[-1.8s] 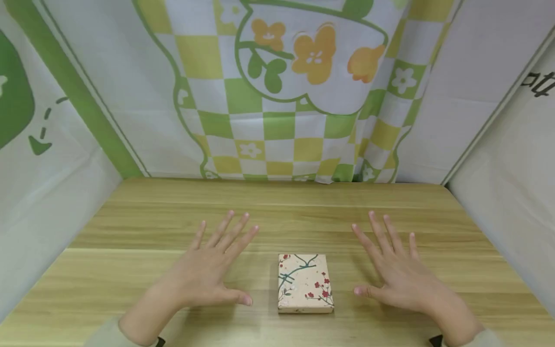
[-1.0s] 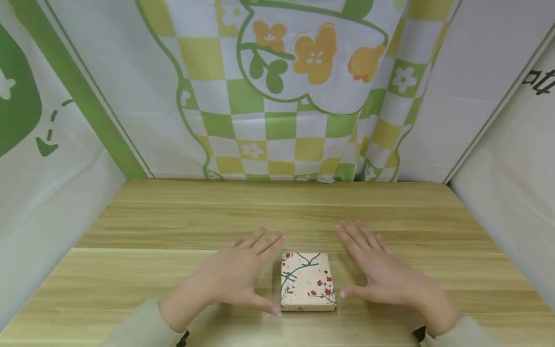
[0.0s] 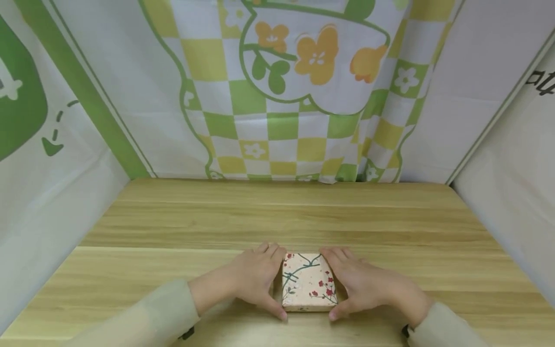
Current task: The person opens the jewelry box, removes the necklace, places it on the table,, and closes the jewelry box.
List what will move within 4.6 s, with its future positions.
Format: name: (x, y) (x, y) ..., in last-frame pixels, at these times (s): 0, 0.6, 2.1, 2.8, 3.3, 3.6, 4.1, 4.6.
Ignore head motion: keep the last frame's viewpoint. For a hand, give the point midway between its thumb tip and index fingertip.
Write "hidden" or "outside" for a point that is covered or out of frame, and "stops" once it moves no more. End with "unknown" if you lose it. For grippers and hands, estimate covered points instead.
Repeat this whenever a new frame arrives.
floral jewelry box lid: (309, 280) (308, 282) (302, 225) (297, 224) (296, 221) (299, 217) stops
peach jewelry box base: (309, 309) (308, 312) (302, 254) (298, 253) (296, 250) stops
left hand: (280, 278) (282, 281) (272, 227) (271, 226) (269, 225) stops
right hand: (314, 277) (314, 279) (310, 228) (305, 224) (299, 221) stops

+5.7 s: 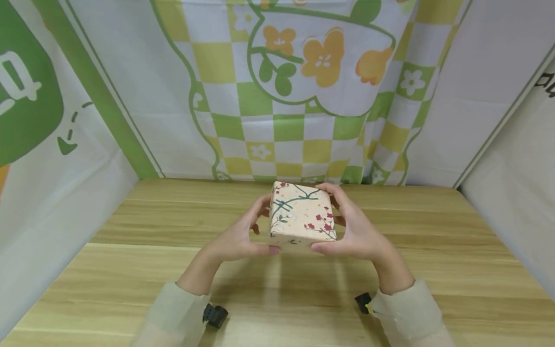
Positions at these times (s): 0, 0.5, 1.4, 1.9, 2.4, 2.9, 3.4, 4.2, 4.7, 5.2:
floral jewelry box lid: (303, 211) (309, 207) (354, 206) (368, 235) (380, 259) (390, 263) (399, 266) (394, 263) stops
peach jewelry box base: (298, 244) (295, 237) (282, 219) (281, 222) (282, 222) (285, 226) (285, 225) (282, 219) stops
black foam insert pad: hidden (291, 241) (282, 219) (281, 222) (282, 223) (284, 227) (285, 225) stops
thin silver necklace: hidden (297, 242) (283, 227) (282, 229) (282, 230) (285, 234) (285, 232) (282, 226) stops
left hand: (274, 222) (271, 224) (255, 221) (253, 223) (254, 224) (255, 227) (256, 226) stops
right hand: (305, 215) (311, 210) (357, 208) (367, 235) (378, 253) (388, 261) (399, 265) (348, 217) (290, 210) (291, 201)

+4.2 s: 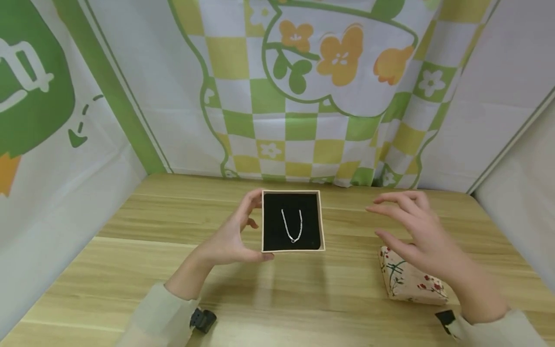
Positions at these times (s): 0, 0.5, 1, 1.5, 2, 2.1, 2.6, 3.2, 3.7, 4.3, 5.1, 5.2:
peach jewelry box base: (292, 221) (294, 222) (294, 222) (292, 221) (293, 222) (293, 222) (293, 224) (294, 227) (294, 232) (293, 237) (289, 254) (289, 254)
black foam insert pad: (291, 221) (293, 222) (295, 223) (293, 221) (294, 222) (294, 223) (294, 222) (296, 226) (295, 231) (295, 235) (289, 244) (290, 241)
thin silver necklace: (292, 227) (294, 228) (295, 229) (293, 227) (294, 228) (294, 229) (296, 231) (297, 233) (296, 238) (296, 243) (291, 251) (292, 249)
left hand: (263, 222) (265, 223) (267, 223) (265, 222) (265, 224) (266, 224) (266, 226) (267, 228) (268, 229) (268, 233) (264, 242) (262, 241)
right hand: (362, 220) (302, 212) (303, 202) (306, 208) (302, 217) (301, 215) (304, 209) (302, 205) (301, 210) (300, 215) (296, 223) (298, 220)

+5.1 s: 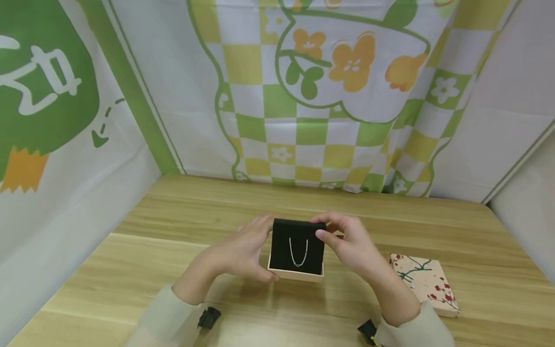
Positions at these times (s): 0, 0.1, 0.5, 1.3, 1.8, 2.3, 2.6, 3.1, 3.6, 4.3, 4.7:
peach jewelry box base: (297, 256) (297, 257) (297, 262) (299, 272) (296, 271) (295, 274) stops
black foam insert pad: (297, 247) (298, 244) (303, 234) (325, 221) (342, 215) (346, 218) (347, 219) (348, 220) (338, 223) (334, 231) (330, 227)
thin silver necklace: (298, 254) (299, 252) (305, 242) (327, 228) (343, 222) (347, 226) (347, 227) (347, 228) (339, 231) (335, 238) (331, 234)
left hand: (272, 244) (271, 243) (274, 247) (278, 261) (275, 262) (273, 267) (274, 267) (290, 231) (302, 216) (310, 224) (304, 223)
right hand: (305, 226) (307, 224) (314, 217) (337, 200) (353, 196) (356, 199) (357, 199) (357, 199) (347, 202) (341, 204) (344, 208)

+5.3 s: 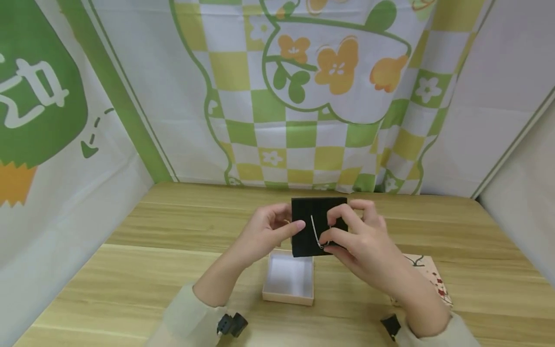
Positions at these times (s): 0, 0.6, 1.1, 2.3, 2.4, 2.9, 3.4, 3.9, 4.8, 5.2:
black foam insert pad: (319, 227) (317, 229) (315, 238) (309, 235) (308, 234) (301, 230) (297, 227) (297, 225) (292, 221) (283, 212)
thin silver necklace: (320, 234) (318, 233) (327, 224) (332, 216) (331, 215) (340, 207) (349, 200) (357, 193) (424, 203) (384, 191)
left hand: (294, 224) (293, 225) (297, 229) (288, 228) (287, 227) (282, 223) (278, 222) (276, 222) (272, 218) (258, 212)
right hand: (313, 245) (315, 240) (328, 221) (348, 209) (350, 208) (370, 193) (391, 182) (407, 168) (422, 162) (394, 168)

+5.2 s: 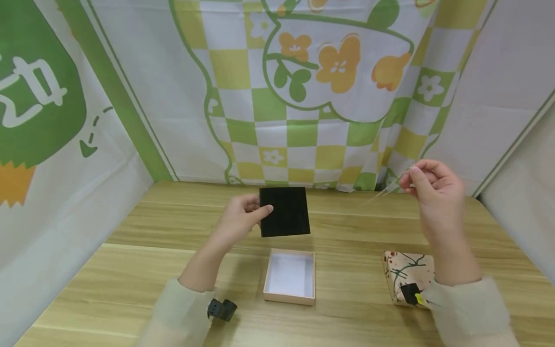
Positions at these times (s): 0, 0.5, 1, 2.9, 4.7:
black foam insert pad: (284, 212) (281, 208) (261, 196) (254, 193) (265, 202)
thin silver necklace: (386, 191) (355, 202) (305, 180) (328, 208) (333, 211)
left hand: (259, 211) (253, 209) (236, 199) (225, 197) (238, 203)
right hand: (396, 168) (338, 166) (308, 150) (352, 182) (368, 178)

